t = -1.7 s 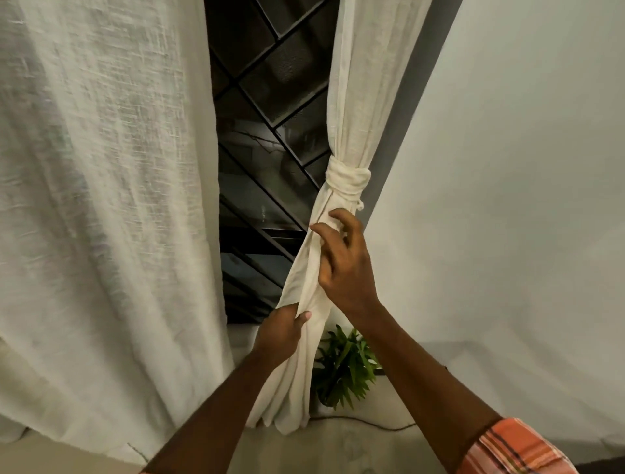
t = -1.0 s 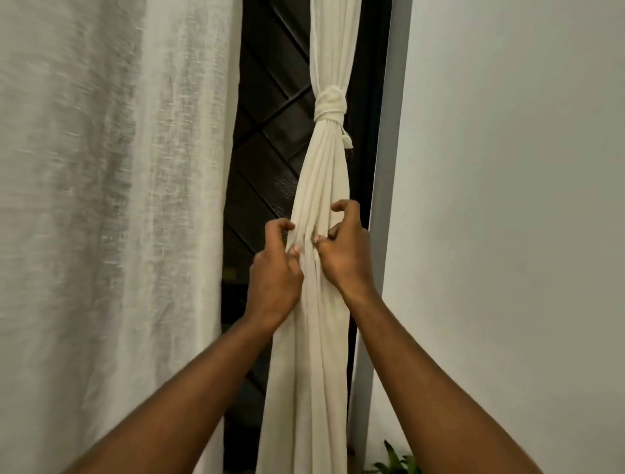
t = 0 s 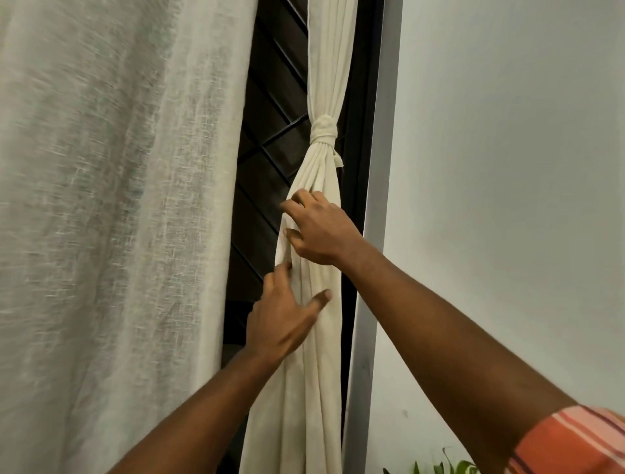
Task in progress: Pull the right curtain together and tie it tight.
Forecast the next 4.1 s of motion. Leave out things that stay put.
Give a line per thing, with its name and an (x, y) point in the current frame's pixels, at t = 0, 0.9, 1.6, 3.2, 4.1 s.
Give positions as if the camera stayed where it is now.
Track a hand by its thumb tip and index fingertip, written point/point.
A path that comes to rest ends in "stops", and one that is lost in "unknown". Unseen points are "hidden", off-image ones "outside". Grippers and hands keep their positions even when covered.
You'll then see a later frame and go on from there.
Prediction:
cream linen curtain: (314, 269) (324, 279) (324, 356) (324, 398) outside
left hand: (330, 287)/(289, 256) (329, 385)/(306, 360) (356, 399)/(295, 364) outside unknown
right hand: (282, 229)/(281, 204) (302, 353)/(307, 340) (296, 327)/(295, 297) outside outside

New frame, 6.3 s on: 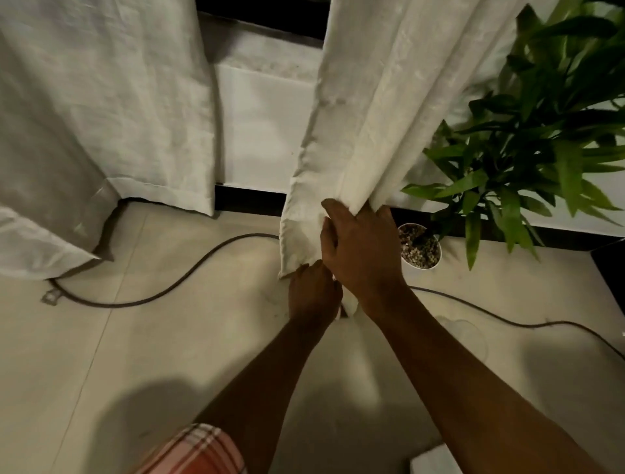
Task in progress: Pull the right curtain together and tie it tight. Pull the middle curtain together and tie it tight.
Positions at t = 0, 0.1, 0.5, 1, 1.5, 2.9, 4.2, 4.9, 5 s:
cream linen curtain: (376, 112) (371, 126) (392, 142) hidden hidden hidden hidden hidden hidden
right hand: (330, 223)/(331, 207) (323, 250)/(324, 242) (299, 301)/(308, 292) (331, 349)/(355, 272) unknown

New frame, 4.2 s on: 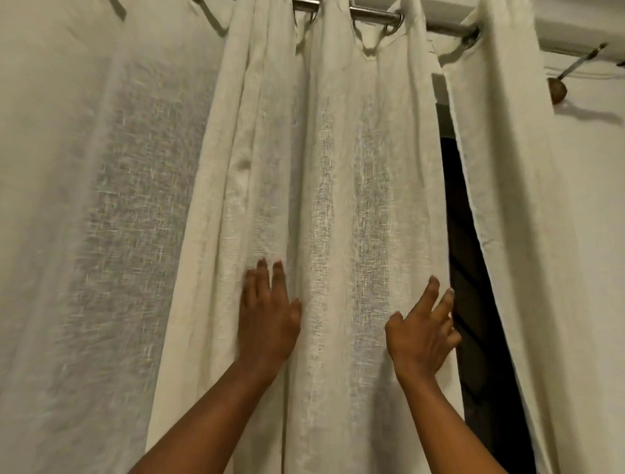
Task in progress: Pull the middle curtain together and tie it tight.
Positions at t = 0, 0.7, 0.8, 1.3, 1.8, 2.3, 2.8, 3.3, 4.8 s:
cream linen curtain: (332, 244) (337, 245) (344, 244) (374, 201) (412, 263) (368, 259) (296, 243) (267, 254) (409, 271)
left hand: (297, 298)/(276, 261) (252, 229)/(237, 214) (269, 215)/(253, 213) (454, 197)/(447, 192) (406, 237)/(404, 222) (315, 226)/(267, 200) (272, 220)/(268, 231) (226, 218)/(222, 222) (398, 200)/(394, 170)
right hand: (400, 317)/(435, 283) (425, 300)/(421, 301) (433, 300)/(427, 300) (488, 292)/(479, 285) (510, 296)/(501, 286) (451, 258)/(449, 253) (300, 200)/(301, 185) (305, 240)/(303, 207) (464, 239)/(478, 209)

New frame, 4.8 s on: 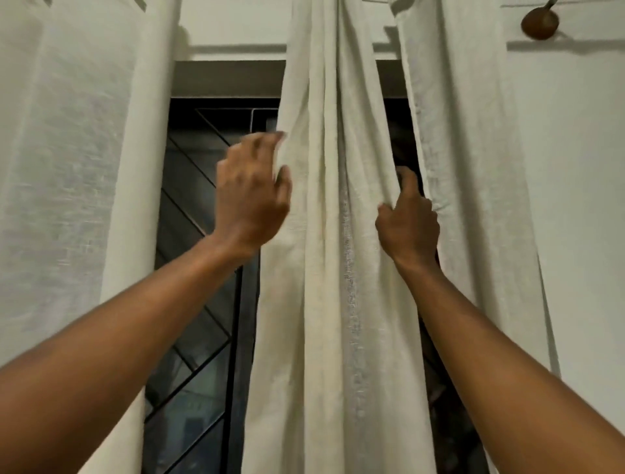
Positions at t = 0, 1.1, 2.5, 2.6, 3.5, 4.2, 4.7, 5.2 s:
cream linen curtain: (332, 244) (323, 269) (334, 296) (333, 295) (339, 290) (326, 295) (329, 271) (340, 226)
left hand: (284, 165)/(279, 133) (289, 238)/(283, 252) (253, 295)/(248, 301) (285, 304)/(273, 295) (311, 327)/(281, 304) (236, 335)/(231, 334) (370, 341)/(304, 280) (413, 265)/(335, 206)
right hand: (388, 203)/(402, 169) (387, 247)/(394, 253) (425, 274)/(433, 280) (405, 275)/(412, 281) (370, 287)/(373, 290) (409, 291)/(417, 292) (323, 268)/(355, 229) (326, 168)/(326, 150)

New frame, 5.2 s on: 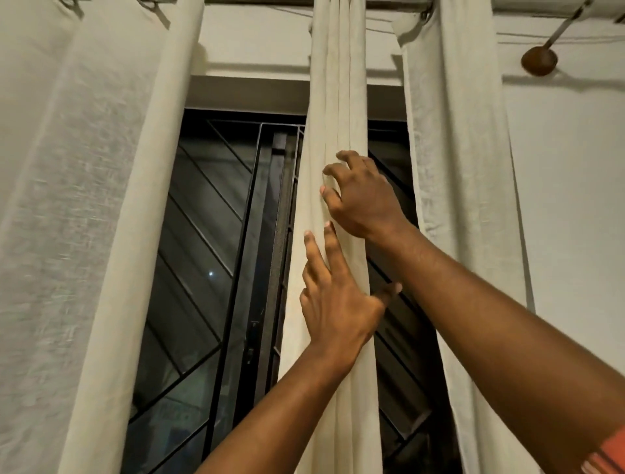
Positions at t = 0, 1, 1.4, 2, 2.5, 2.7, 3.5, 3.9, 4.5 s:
cream linen curtain: (334, 239) (328, 222) (317, 280) (323, 349) (307, 407) (306, 467) outside outside outside
left hand: (402, 281)/(329, 220) (353, 271)/(328, 229) (331, 359)/(327, 353) (324, 367)/(316, 352) outside outside/(307, 468) outside outside outside
right hand: (324, 183)/(326, 167) (316, 192)/(320, 178) (298, 339)/(304, 329) (305, 326)/(312, 320) (286, 470)/(293, 465) (287, 412)/(289, 390) outside outside outside

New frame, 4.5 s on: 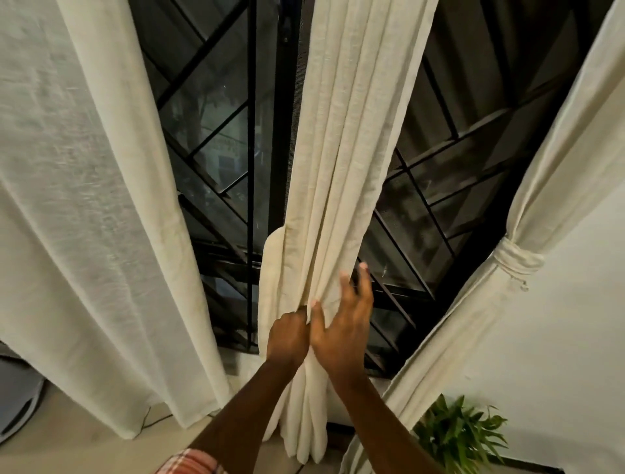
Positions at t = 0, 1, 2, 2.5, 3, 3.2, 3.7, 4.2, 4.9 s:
cream linen curtain: (330, 225) (341, 218) (341, 213) (341, 204) (347, 203) (360, 199) (372, 199) (363, 196) (366, 193)
cream fabric tie strip: (270, 283) (299, 269) (339, 285) (345, 308) (378, 284) (378, 275) (348, 293) (343, 298) (327, 307)
left hand: (312, 315)/(308, 316) (316, 275)/(289, 238) (339, 293)/(333, 280) (350, 312)/(315, 253) (329, 285)/(322, 268) (337, 292)/(328, 274) (372, 315)/(361, 291) (363, 317)/(357, 287) (346, 299)/(315, 260)
right hand: (314, 299)/(343, 267) (343, 286)/(343, 276) (320, 292)/(328, 272) (330, 292)/(326, 263) (365, 286)/(358, 281) (381, 281)/(374, 266) (351, 260)/(350, 244) (350, 301)/(332, 271) (334, 279)/(337, 260)

